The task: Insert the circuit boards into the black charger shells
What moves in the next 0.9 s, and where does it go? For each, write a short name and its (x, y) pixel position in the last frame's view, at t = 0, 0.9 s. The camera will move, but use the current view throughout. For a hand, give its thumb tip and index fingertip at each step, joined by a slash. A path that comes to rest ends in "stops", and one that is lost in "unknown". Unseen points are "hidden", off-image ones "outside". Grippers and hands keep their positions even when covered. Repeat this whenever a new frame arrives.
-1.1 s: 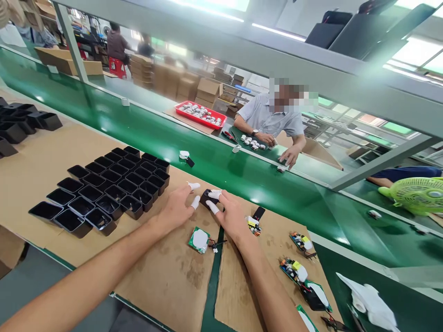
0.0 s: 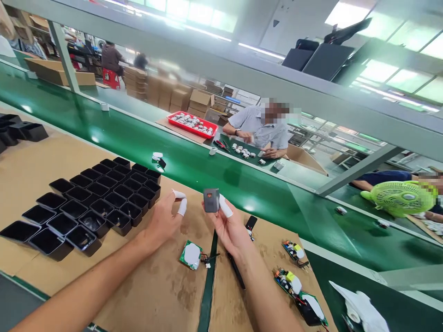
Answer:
assembled black charger: (211, 200) (228, 188)
left hand: (181, 201)/(186, 201) (190, 205)/(192, 204)
right hand: (219, 196)/(211, 194) (231, 177)/(233, 175)

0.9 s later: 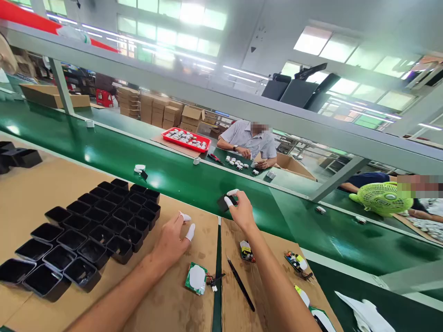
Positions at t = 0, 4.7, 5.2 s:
assembled black charger: (225, 203) (96, 152) (96, 152)
green circuit board with wired black cap: (197, 278) (197, 278) (191, 268)
left hand: (189, 224)/(191, 223) outside (98, 276)/(88, 264)
right hand: (226, 192)/(228, 189) outside (187, 265)/(196, 263)

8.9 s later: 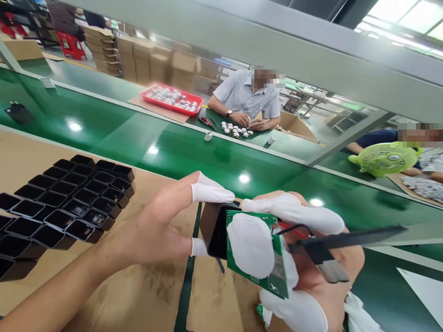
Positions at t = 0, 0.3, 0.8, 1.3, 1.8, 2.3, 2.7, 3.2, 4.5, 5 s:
black charger shell: (217, 231) (213, 226) (211, 227) (214, 225) (219, 222) outside outside outside (149, 288) (156, 286)
green circuit board with wired black cap: (255, 249) (241, 240) (230, 235) (227, 231) (225, 223) outside hidden hidden hidden hidden
black tweezers: (221, 265) (221, 265) (221, 265) (221, 265) (221, 265) (221, 265) (221, 265) (221, 265) (196, 258) (196, 305)
left hand: (224, 248)/(239, 204) (223, 239)/(239, 200) (224, 241)/(232, 202) (218, 238)/(234, 203) (217, 233)/(222, 190) outside outside outside (153, 301)/(148, 268) (159, 299)/(146, 271)
right hand: (268, 291)/(280, 210) (229, 261)/(269, 210) (221, 255)/(250, 211) (217, 246)/(227, 205) (213, 246)/(266, 220) outside outside outside (194, 259)/(195, 251) (186, 292)/(178, 299)

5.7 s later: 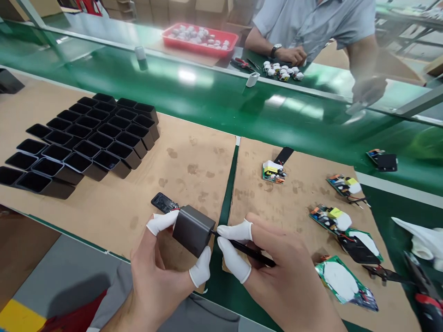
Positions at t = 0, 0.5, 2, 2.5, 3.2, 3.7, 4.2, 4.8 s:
black charger shell: (193, 231) (190, 229) (181, 221) (182, 207) (202, 172) (196, 165) hidden (207, 190)
green circuit board with wired black cap: hidden hidden hidden (183, 205) (208, 169) (199, 162) (205, 174) (213, 189)
black tweezers: (246, 249) (230, 242) hidden (276, 214) stops
left hand: (201, 242)/(180, 217) (197, 237)/(179, 221) (185, 227)/(173, 205) (179, 217)/(174, 208) (205, 186)/(198, 171) (203, 177)/(186, 161) unknown
right hand: (227, 236)/(227, 259) (215, 236)/(210, 252) (252, 195)/(253, 188) (202, 224)/(196, 205) (216, 188)/(205, 177) (221, 186)/(218, 163) (218, 175)/(211, 160) (229, 196)/(228, 183)

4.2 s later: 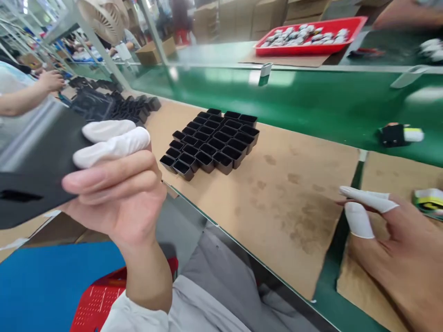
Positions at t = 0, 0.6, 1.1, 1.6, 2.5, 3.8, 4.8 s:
black charger shell: (38, 166) (334, 214) (347, 216) (342, 213) (343, 213) (332, 212) (328, 205)
green circuit board with wired black cap: (334, 197) (343, 214) (353, 214) (346, 210) (348, 211) hidden hidden
left hand: (65, 147)/(80, 144) (333, 227)/(317, 209) (331, 226)/(326, 215) (328, 226)/(325, 213) (333, 225)/(326, 213) (321, 225)/(315, 210) (320, 223)/(314, 205)
right hand: (350, 201)/(336, 183) (382, 229)/(388, 216) (370, 222)/(366, 198) (367, 219)/(368, 206) (370, 225)/(362, 209) (353, 230)/(337, 218) (349, 225)/(328, 217)

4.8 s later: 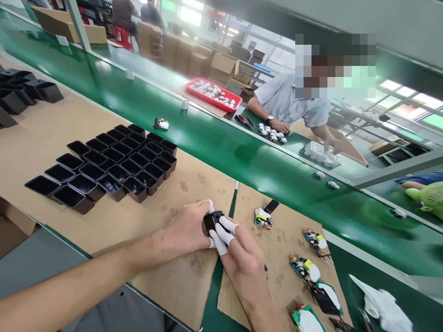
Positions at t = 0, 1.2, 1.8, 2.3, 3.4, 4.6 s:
black charger shell: (213, 222) (202, 236) (200, 241) (197, 250) (200, 244) (200, 248)
left hand: (208, 237)/(205, 223) (155, 240)/(152, 239) (153, 241)/(149, 240) (154, 243)/(149, 242) (197, 255)/(207, 244) (199, 252)/(203, 246)
right hand: (221, 238)/(210, 234) (209, 253)/(199, 240) (210, 257)/(201, 241) (202, 261)/(198, 245) (206, 255)/(204, 242) (211, 268)/(197, 251)

